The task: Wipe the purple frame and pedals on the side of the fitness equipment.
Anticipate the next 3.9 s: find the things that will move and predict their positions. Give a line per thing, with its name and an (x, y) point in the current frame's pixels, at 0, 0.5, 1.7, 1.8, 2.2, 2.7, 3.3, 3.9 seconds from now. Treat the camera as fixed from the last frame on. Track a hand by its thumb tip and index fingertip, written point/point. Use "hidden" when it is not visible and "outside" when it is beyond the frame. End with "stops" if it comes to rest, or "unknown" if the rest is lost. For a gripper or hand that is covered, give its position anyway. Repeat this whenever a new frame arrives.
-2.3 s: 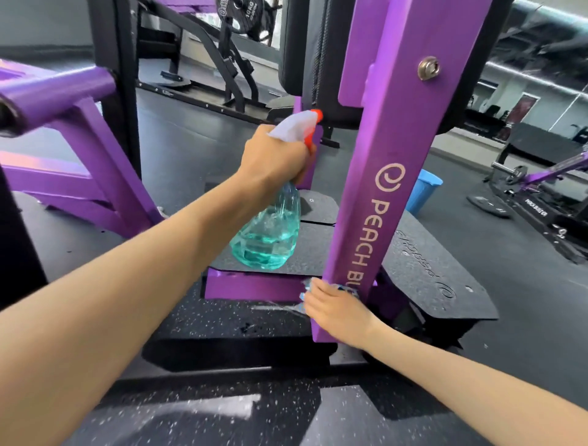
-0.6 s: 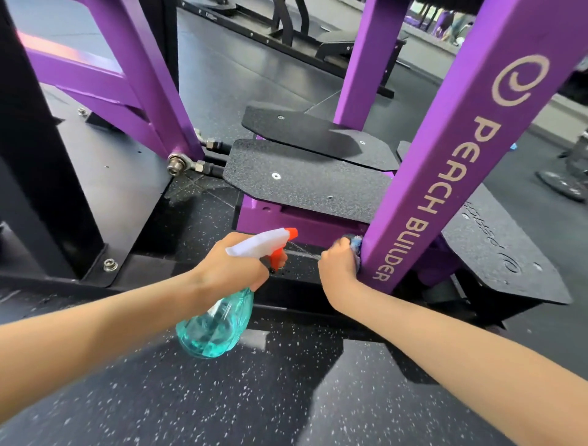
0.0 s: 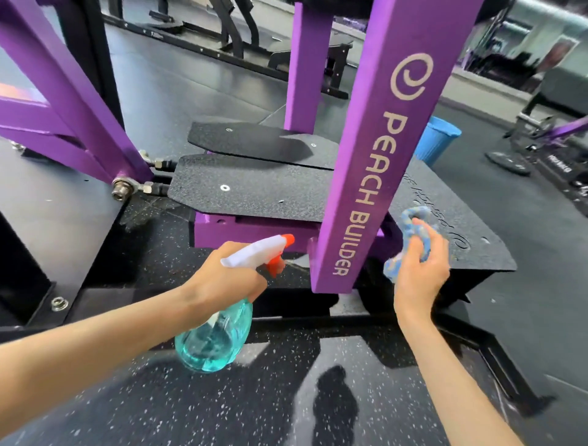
teal spray bottle with white and orange trigger: (223, 317) (270, 324) (298, 164) (294, 173) (284, 142) (306, 28) outside outside
blue striped cleaning cloth: (410, 237) (350, 264) (420, 91) outside outside outside outside outside
left hand: (260, 291)/(299, 250) (300, 295)/(329, 263) (340, 95)/(357, 66) (328, 106)/(352, 82) (328, 90)/(346, 47) outside outside outside
right hand: (405, 229)/(399, 215) (354, 260)/(366, 254) (432, 68)/(462, 69) outside outside outside outside outside

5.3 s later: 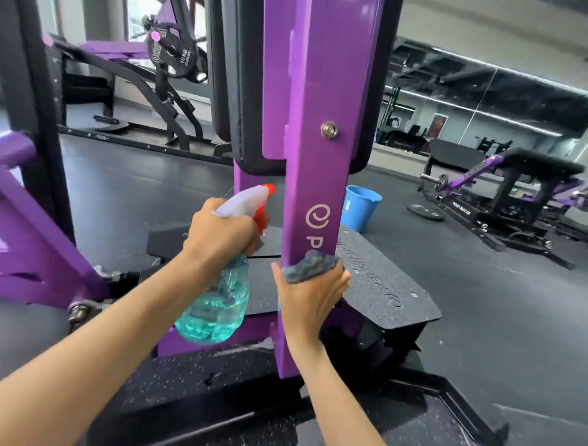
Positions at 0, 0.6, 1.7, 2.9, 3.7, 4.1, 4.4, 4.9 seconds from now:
teal spray bottle with white and orange trigger: (223, 285) (238, 329) (240, 365) (333, 421) (322, 405) (317, 410) (313, 414) (307, 420)
blue striped cleaning cloth: (310, 267) (311, 235) (313, 190) (355, 383) (320, 323) (315, 339) (311, 352) (305, 372)
left hand: (261, 231)/(275, 218) (256, 291)/(269, 268) (259, 314)/(280, 280) (352, 369)/(340, 363) (331, 385)/(331, 361) unknown
right hand: (266, 265)/(332, 252) (272, 238)/(339, 226) (277, 203)/(342, 193) (338, 380)/(364, 371) (330, 330)/(332, 319) unknown

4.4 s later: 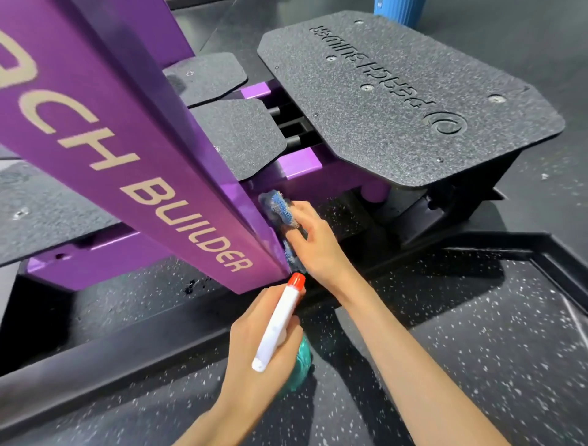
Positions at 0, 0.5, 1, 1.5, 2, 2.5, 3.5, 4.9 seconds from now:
teal spray bottle with white and orange trigger: (274, 346) (267, 353) (247, 362) (172, 413) outside outside outside outside
blue striped cleaning cloth: (303, 237) (302, 262) (363, 242) (372, 268) (170, 378) outside outside (225, 330)

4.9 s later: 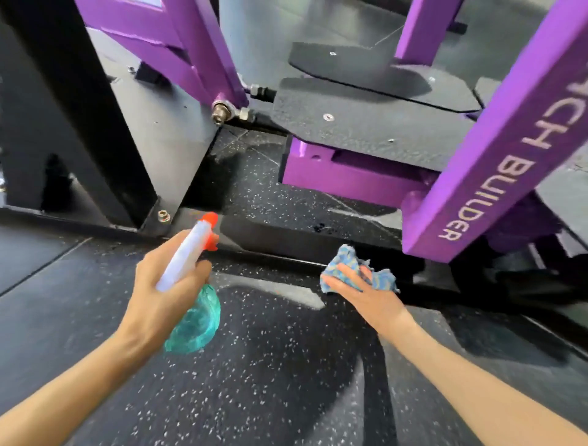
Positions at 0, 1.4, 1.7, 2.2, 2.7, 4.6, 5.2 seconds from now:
teal spray bottle with white and orange trigger: (193, 302) (586, 359) outside (575, 345) outside hidden hidden
blue striped cleaning cloth: (354, 273) outside outside outside outside hidden (553, 308)
left hand: (215, 270)/(233, 237) outside outside (570, 338)/outside outside unknown
right hand: (375, 285)/(337, 271) outside outside (574, 318)/(564, 314) (570, 323)/(577, 310) unknown

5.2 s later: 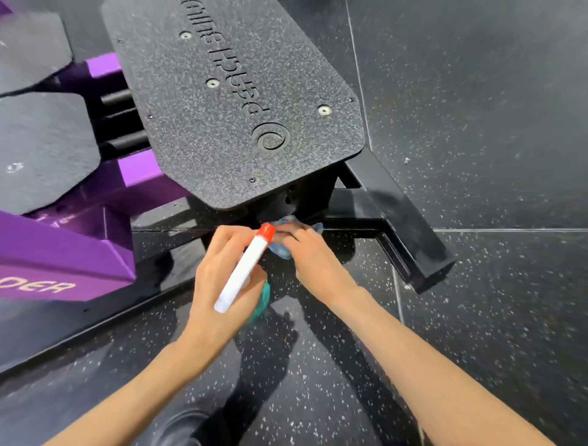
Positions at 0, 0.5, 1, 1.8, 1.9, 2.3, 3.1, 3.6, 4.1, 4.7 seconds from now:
teal spray bottle with white and orange trigger: hidden (581, 66) hidden outside outside outside (360, 32) (370, 92) (402, 98) (458, 156)
blue striped cleaning cloth: (290, 235) (483, 158) outside outside outside outside (272, 12) (281, 47) (304, 93) (403, 235)
right hand: (307, 262)/(281, 239) (532, 209)/(470, 148) outside outside outside outside (270, 5)/(266, 17) (274, 44)/(277, 46) (318, 97)/(297, 109) (426, 232)/(427, 252)

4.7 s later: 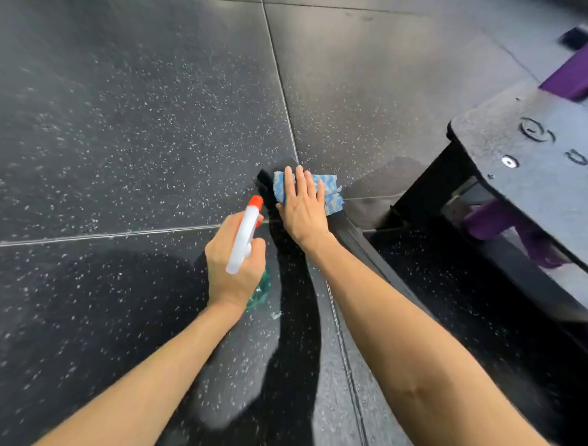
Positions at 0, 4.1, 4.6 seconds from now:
blue striped cleaning cloth: (311, 190) outside (537, 440)
right hand: (280, 203)/(292, 170) outside unknown

